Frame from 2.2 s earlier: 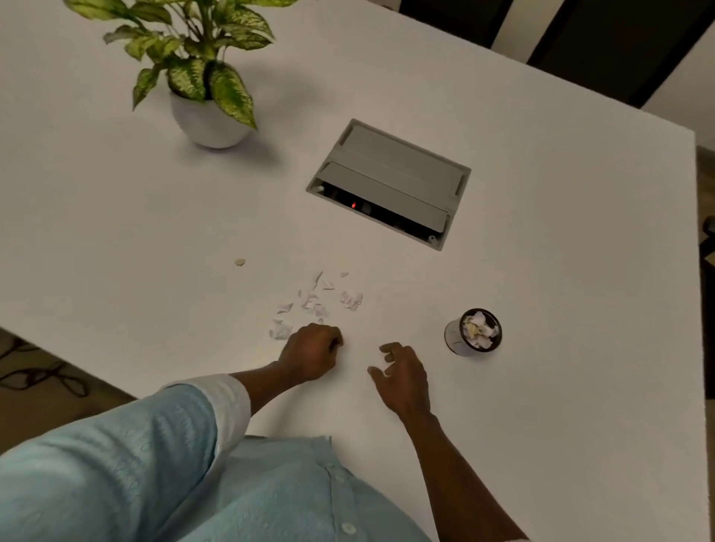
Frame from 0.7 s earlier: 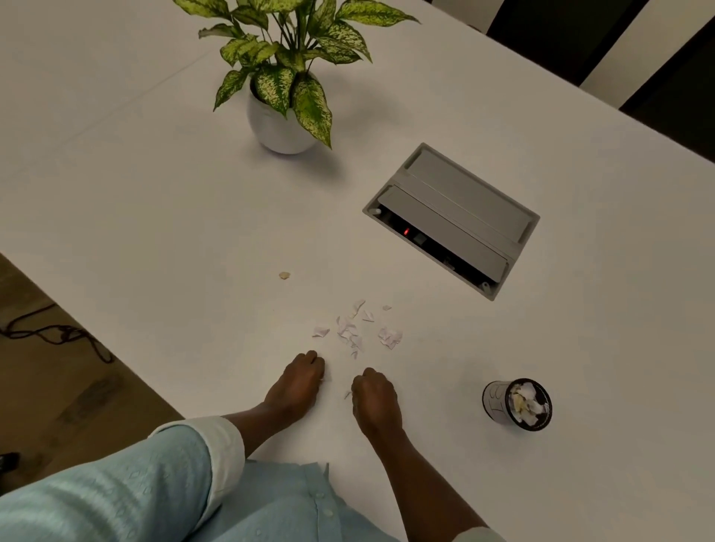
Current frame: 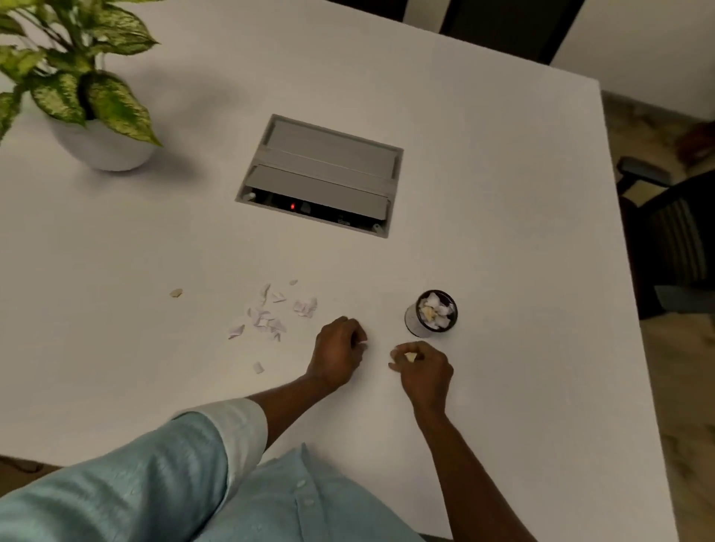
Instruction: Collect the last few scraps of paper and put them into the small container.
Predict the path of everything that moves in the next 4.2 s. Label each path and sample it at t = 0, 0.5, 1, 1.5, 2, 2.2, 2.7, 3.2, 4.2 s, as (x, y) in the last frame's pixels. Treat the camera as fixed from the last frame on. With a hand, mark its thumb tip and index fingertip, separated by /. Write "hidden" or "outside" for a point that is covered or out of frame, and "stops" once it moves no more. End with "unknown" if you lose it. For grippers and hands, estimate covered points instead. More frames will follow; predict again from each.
yellowish paper scrap: (411, 356) (461, 314) hidden hidden hidden hidden hidden hidden hidden
crumpled white paper scrap: (363, 342) (437, 305) hidden hidden hidden hidden hidden hidden hidden
crumpled pink-marked paper scrap: (305, 306) (305, 306) (305, 306) (305, 306) (305, 306) (305, 306) (305, 306) (301, 322) (378, 337)
folded white paper scrap: (236, 331) (236, 331) (236, 331) (236, 331) (236, 331) (236, 331) hidden hidden (331, 334)
left hand: (357, 345)/(358, 345) (433, 306)/(433, 305) (385, 319)/(382, 312) (329, 397)/(337, 344) (290, 392)/(291, 348) (271, 390)/(268, 354) (261, 370)/(235, 323) (245, 357)/(254, 352) (324, 337)/(330, 331)
right hand: (395, 356)/(396, 355) (449, 313)/(453, 309) (432, 323)/(436, 302) (413, 326)/(432, 312) (359, 349)/(361, 332) (326, 361)/(326, 341) (302, 332)/(301, 299) (314, 324)/(307, 316) (378, 340)/(379, 343)

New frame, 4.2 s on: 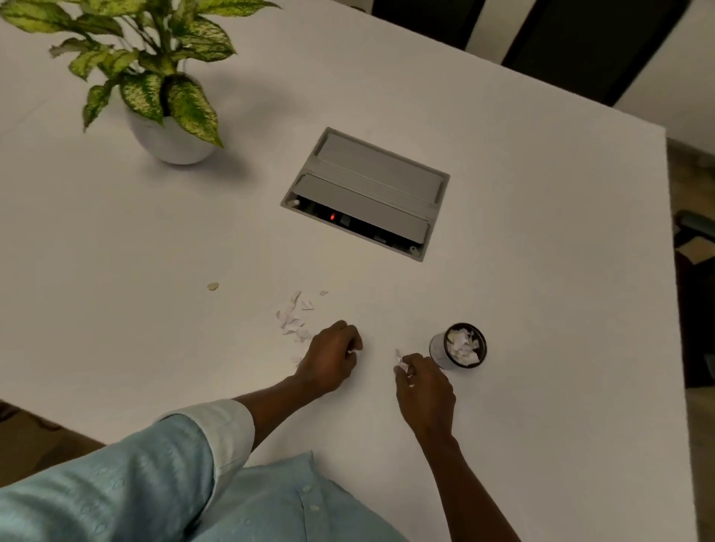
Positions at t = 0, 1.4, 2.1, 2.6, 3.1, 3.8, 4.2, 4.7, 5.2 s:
curled white paper scraps: (301, 333) (301, 333) (301, 333) (301, 333) (301, 333) (301, 333) (301, 333) (329, 335) (351, 338)
left hand: (348, 354)/(354, 349) (242, 363)/(240, 342) (265, 371)/(240, 332) (266, 373)/(241, 332) (318, 403)/(304, 352) (336, 431)/(342, 365) (317, 378)/(310, 370) (285, 340)/(285, 304) (291, 326)/(295, 326)
right hand: (402, 366)/(402, 369) (349, 375)/(348, 366) (302, 379)/(291, 362) (316, 380)/(306, 376) (445, 354)/(441, 349) (473, 352)/(465, 344) (389, 348)/(382, 341) (331, 350)/(330, 327) (336, 346)/(326, 342)

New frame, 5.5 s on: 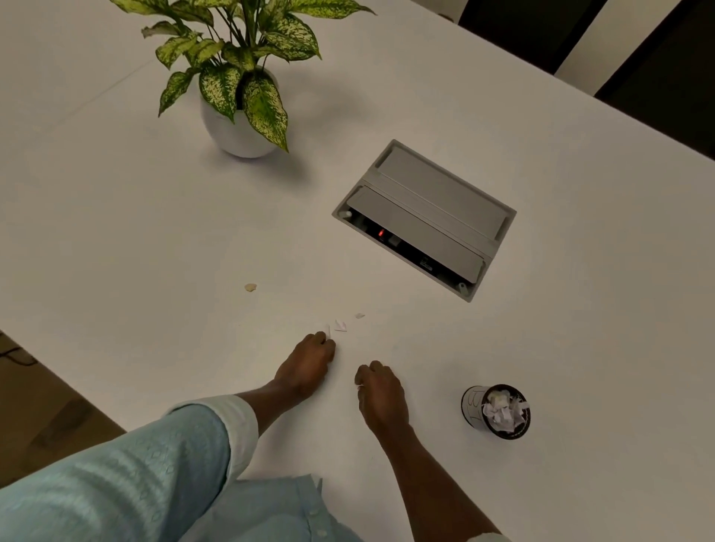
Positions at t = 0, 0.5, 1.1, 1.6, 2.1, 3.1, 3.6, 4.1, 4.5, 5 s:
curled white paper scraps: (395, 379) (419, 389) (519, 422) hidden hidden hidden hidden hidden hidden hidden
small bunch of white paper scraps: (328, 334) (384, 380) (516, 414) hidden hidden hidden hidden hidden hidden hidden
thin white paper slivers: (341, 326) (341, 326) (341, 326) (341, 326) (341, 326) (341, 326) (341, 326) (341, 326) (340, 342) (339, 364)
left hand: (318, 357)/(324, 361) (372, 382)/(377, 379) (505, 408)/(511, 408) (448, 390)/(459, 387) (391, 440)/(421, 378) (364, 414)/(389, 375) (300, 359)/(297, 360) (255, 314)/(249, 286) (252, 312)/(262, 307) (267, 327)/(280, 324)
right hand: (369, 387)/(359, 380) (426, 398)/(425, 394) (535, 432)/(536, 416) (488, 433)/(518, 410) (466, 433)/(503, 408) (481, 425)/(495, 412) (354, 382)/(367, 359) (327, 352)/(351, 306) (337, 346)/(330, 343) (345, 364)/(339, 361)

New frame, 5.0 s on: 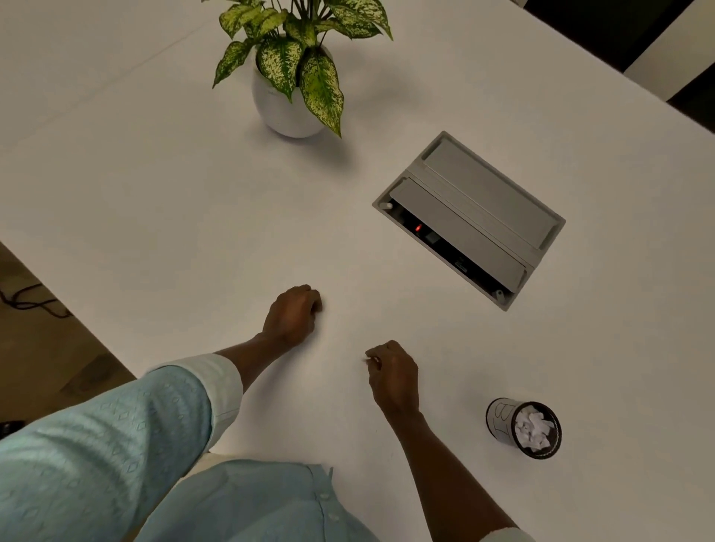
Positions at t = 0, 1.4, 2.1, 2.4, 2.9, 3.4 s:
thin white paper slivers: (368, 359) (569, 446) hidden hidden hidden hidden
left hand: (300, 314)/(313, 312) (541, 417)/(551, 428) (461, 406)/(470, 386) (398, 426)/(433, 382) (394, 428)/(424, 381) (372, 438)/(401, 395)
right hand: (374, 360)/(368, 357) (572, 454)/(582, 447) (519, 457)/(551, 436) (502, 451)/(529, 428) (513, 446)/(533, 432) (496, 447)/(526, 436)

